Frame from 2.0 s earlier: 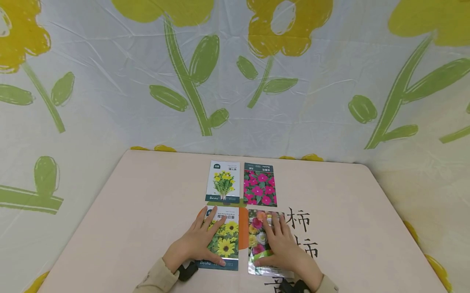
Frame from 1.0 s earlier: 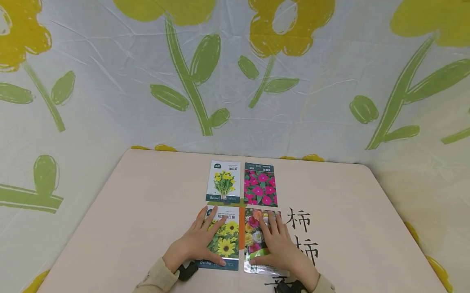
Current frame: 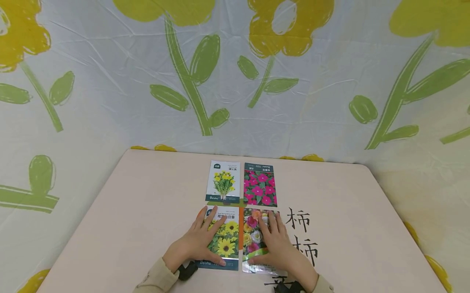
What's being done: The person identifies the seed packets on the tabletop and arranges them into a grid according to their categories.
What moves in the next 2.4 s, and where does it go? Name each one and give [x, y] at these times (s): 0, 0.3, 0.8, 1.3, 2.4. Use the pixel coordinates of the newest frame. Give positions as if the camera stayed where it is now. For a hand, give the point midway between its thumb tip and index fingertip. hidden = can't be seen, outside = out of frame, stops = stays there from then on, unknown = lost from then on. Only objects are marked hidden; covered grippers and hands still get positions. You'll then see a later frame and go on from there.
right hand: [261, 238] [261, 237] [264, 212] [272, 185] unknown

